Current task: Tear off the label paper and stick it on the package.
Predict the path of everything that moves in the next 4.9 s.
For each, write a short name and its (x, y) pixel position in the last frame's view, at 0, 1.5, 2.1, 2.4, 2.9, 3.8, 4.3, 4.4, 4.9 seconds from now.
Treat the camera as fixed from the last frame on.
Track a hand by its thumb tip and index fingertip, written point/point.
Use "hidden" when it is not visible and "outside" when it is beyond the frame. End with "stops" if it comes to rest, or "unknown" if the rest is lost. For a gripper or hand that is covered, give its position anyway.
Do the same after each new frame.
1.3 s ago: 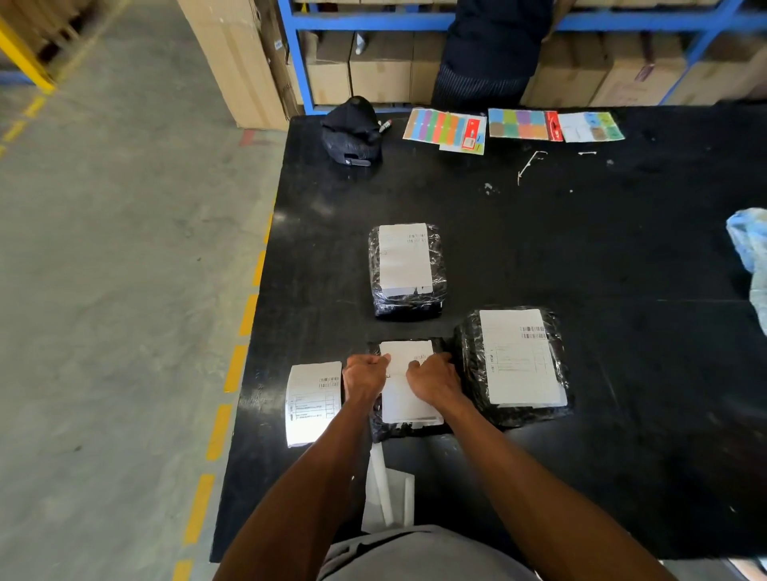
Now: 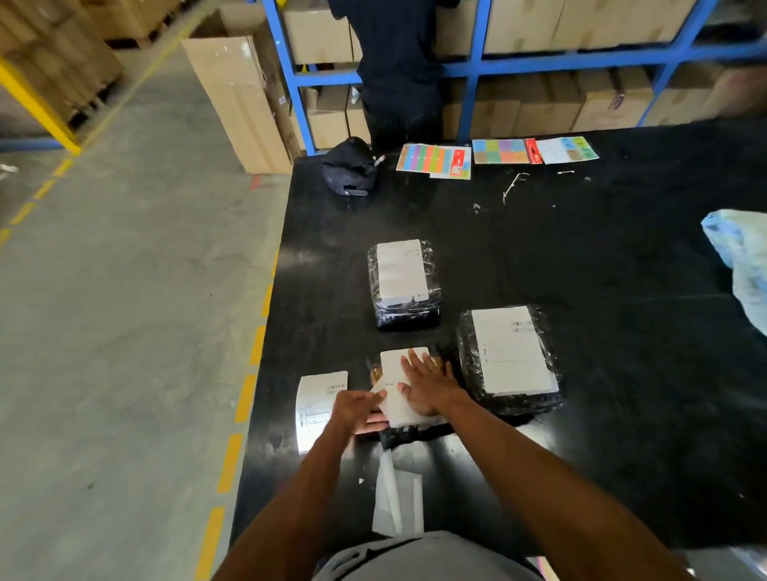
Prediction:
black wrapped package with orange tape: (409, 395) (408, 390) (397, 272) (404, 246) (402, 260) stops
white shipping label: (404, 386) (408, 383) (396, 265) (404, 239) (400, 252) stops
left hand: (388, 393)/(383, 403) (402, 410)/(395, 413) (377, 293)/(375, 298) (387, 267)/(384, 266) (383, 275)/(373, 281) (316, 392)/(311, 352) (322, 434)/(311, 380) (320, 430)/(312, 382) (318, 416)/(315, 390)
right hand: (400, 382)/(405, 355) (429, 398)/(444, 391) (428, 277)/(438, 264) (436, 251)/(446, 236) (429, 273)/(441, 254) (343, 376)/(344, 346) (334, 428)/(336, 372) (333, 424)/(336, 374) (335, 402)/(330, 386)

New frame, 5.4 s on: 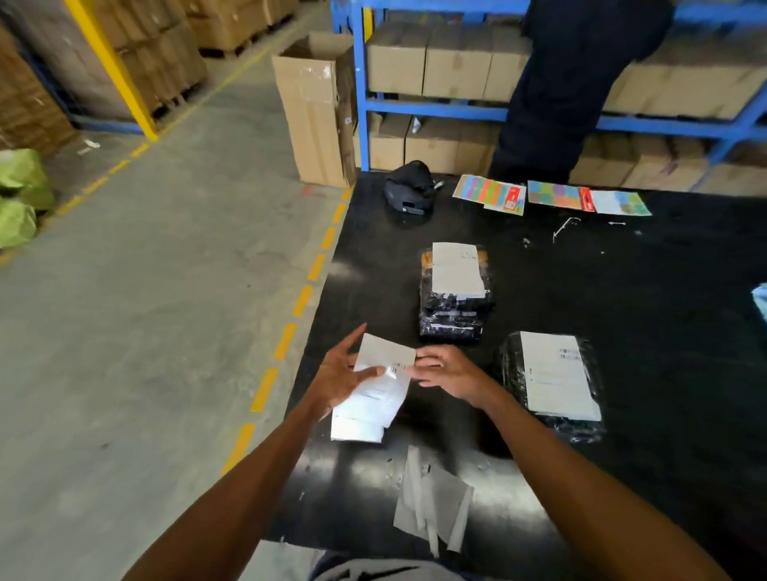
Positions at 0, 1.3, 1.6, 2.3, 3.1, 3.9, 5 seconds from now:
white shipping label: (378, 380) (435, 364) (470, 368) (484, 341) (525, 318) (519, 307) (550, 383)
left hand: (383, 373)/(370, 329) (440, 353)/(430, 331) (449, 337)/(443, 337) (471, 321)/(475, 328) (532, 313)/(535, 320) (522, 306)/(525, 312) (532, 357)/(534, 373)
right hand: (408, 373)/(406, 361) (477, 345)/(479, 355) (468, 331)/(469, 342) (499, 320)/(502, 319) (501, 363)/(500, 336) (520, 341)/(521, 317) (575, 373)/(591, 393)

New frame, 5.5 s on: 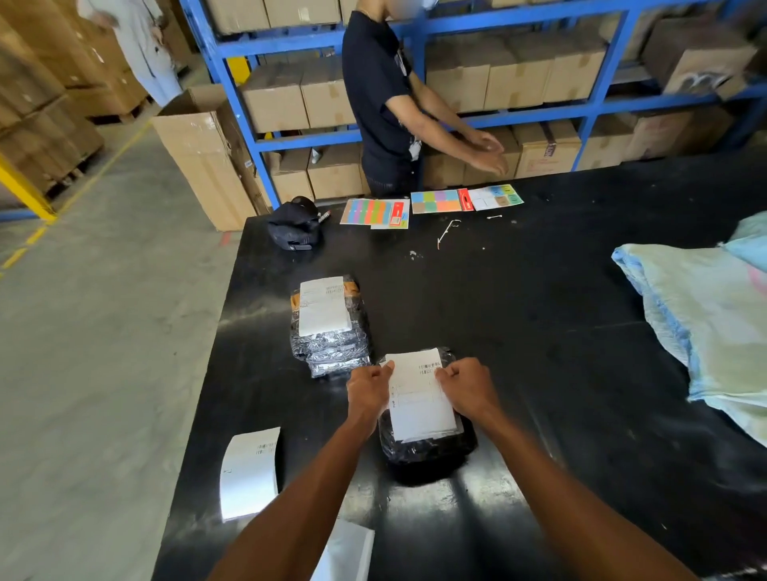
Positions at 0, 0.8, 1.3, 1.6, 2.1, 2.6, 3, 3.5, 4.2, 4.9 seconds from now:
black wrapped package: (423, 403) (423, 403) (423, 403) (423, 403) (423, 403) (423, 403) (423, 403) (420, 343) (406, 327) (405, 325)
white shipping label: (419, 393) (421, 393) (421, 393) (418, 396) (409, 402) (418, 395) (418, 395) (420, 336) (405, 322) (405, 322)
translucent label backing paper: hidden hidden hidden hidden hidden (368, 530) (349, 531) stops
left hand: (390, 362)/(389, 386) (389, 362)/(390, 387) (388, 364)/(390, 389) (389, 364)/(388, 388) (384, 411)/(389, 429) (337, 508)/(333, 524) (375, 411)/(376, 431) (395, 336)/(400, 356) (391, 325)/(372, 327) (391, 350)/(390, 336)
right hand: (443, 375)/(459, 391) (443, 373)/(452, 391) (434, 371)/(439, 374) (406, 359)/(414, 342) (405, 386)/(398, 357) (396, 404)/(401, 358) (427, 391)/(464, 364) (434, 325)/(452, 304) (406, 327)/(434, 298) (413, 335)/(435, 307)

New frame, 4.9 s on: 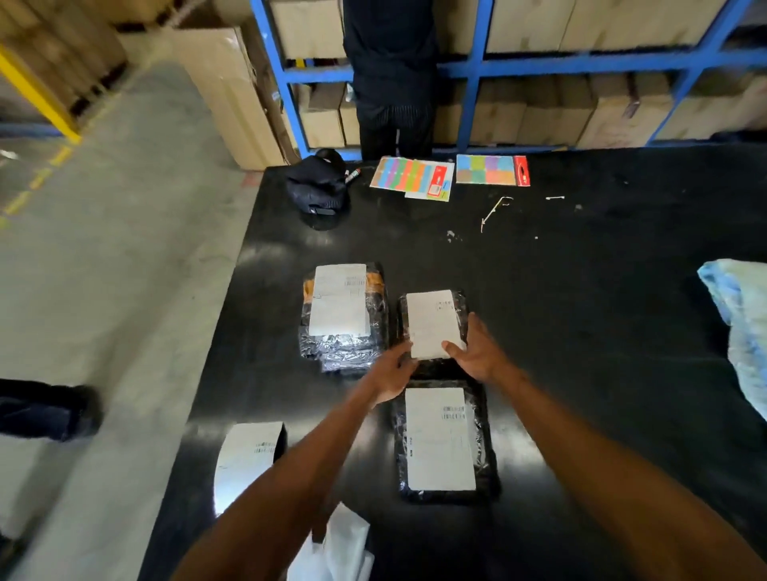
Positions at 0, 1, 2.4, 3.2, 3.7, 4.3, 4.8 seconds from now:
white shipping label: (247, 462) (247, 462) (314, 439) (391, 439) (399, 437) (446, 420) (455, 427)
left hand: (416, 362)/(416, 342) (232, 497)/(233, 428) (309, 429)/(305, 393) (387, 424)/(383, 398) (396, 424)/(392, 398) (446, 407)/(446, 408) (430, 394)/(431, 398)
right hand: (443, 345)/(473, 313) (246, 503)/(263, 427) (351, 416)/(355, 411) (445, 414)/(445, 417) (453, 412)/(454, 416) (450, 401)/(450, 412) (457, 393)/(461, 397)

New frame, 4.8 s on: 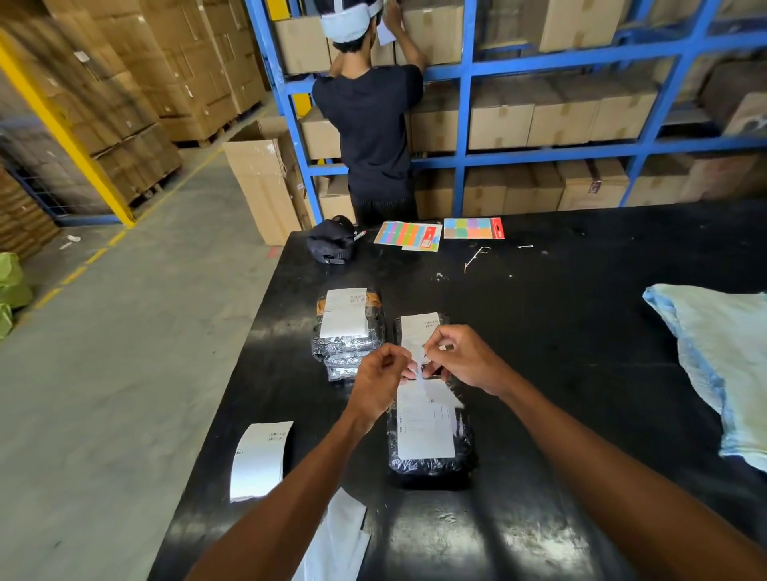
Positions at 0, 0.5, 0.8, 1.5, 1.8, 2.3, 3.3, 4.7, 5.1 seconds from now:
white shipping label: (428, 383) (438, 376) (425, 382) (436, 378) (425, 393) (424, 399) (425, 417) stops
left hand: (407, 355)/(409, 363) (410, 352)/(415, 359) (409, 353)/(415, 359) (404, 356)/(408, 363) (411, 359)/(416, 365) (409, 382)/(402, 369) (401, 400)/(398, 416) (398, 402)/(396, 412) (394, 400)/(403, 411)
right hand: (426, 352)/(429, 356) (419, 340)/(424, 332) (422, 344)/(424, 338) (435, 360)/(423, 356) (406, 408)/(419, 375) (423, 393)/(413, 394) (448, 401)/(453, 416) (440, 390)/(453, 389) (404, 410)/(403, 384)

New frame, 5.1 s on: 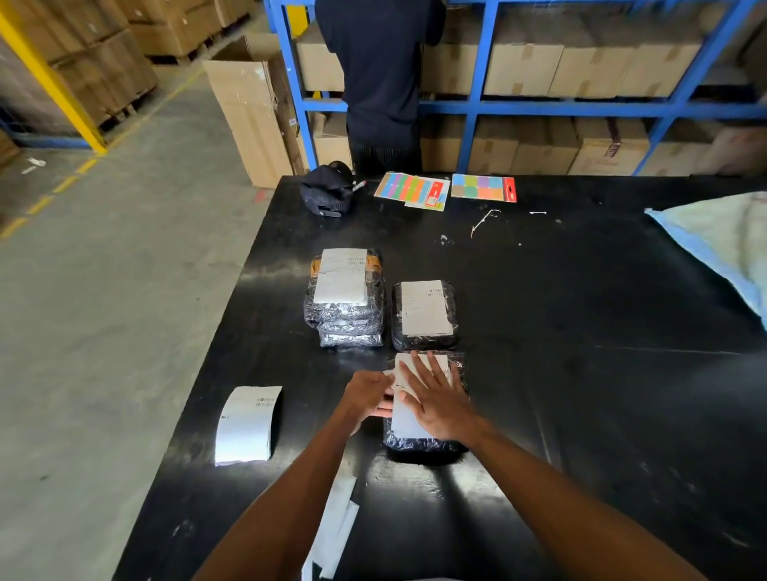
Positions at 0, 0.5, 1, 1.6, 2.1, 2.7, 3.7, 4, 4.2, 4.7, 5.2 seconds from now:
black wrapped package: (425, 404) (425, 404) (425, 404) (425, 404) (433, 360) (426, 297) stops
white shipping label: (419, 395) (421, 392) (422, 396) (422, 396) (434, 352) (426, 289) (422, 294) stops
translucent label backing paper: hidden (399, 458) (369, 464) (370, 510) stops
left hand: (392, 377)/(401, 388) (368, 472)/(371, 481) (321, 469)/(318, 478) (379, 414)/(367, 409) (412, 357)/(408, 372) (419, 294)/(396, 299) (395, 342)/(396, 341) (303, 349)/(309, 338) (249, 383)/(253, 352) (244, 438)/(250, 381) (236, 392)/(239, 375)
right hand: (404, 390)/(402, 359) (408, 394)/(403, 362) (409, 413)/(410, 376) (420, 403)/(461, 365) (432, 366)/(475, 328) (430, 301)/(463, 274) (433, 291)/(455, 273) (362, 304)/(365, 284) (300, 353)/(306, 330) (262, 433)/(275, 379) (251, 391)/(273, 397)

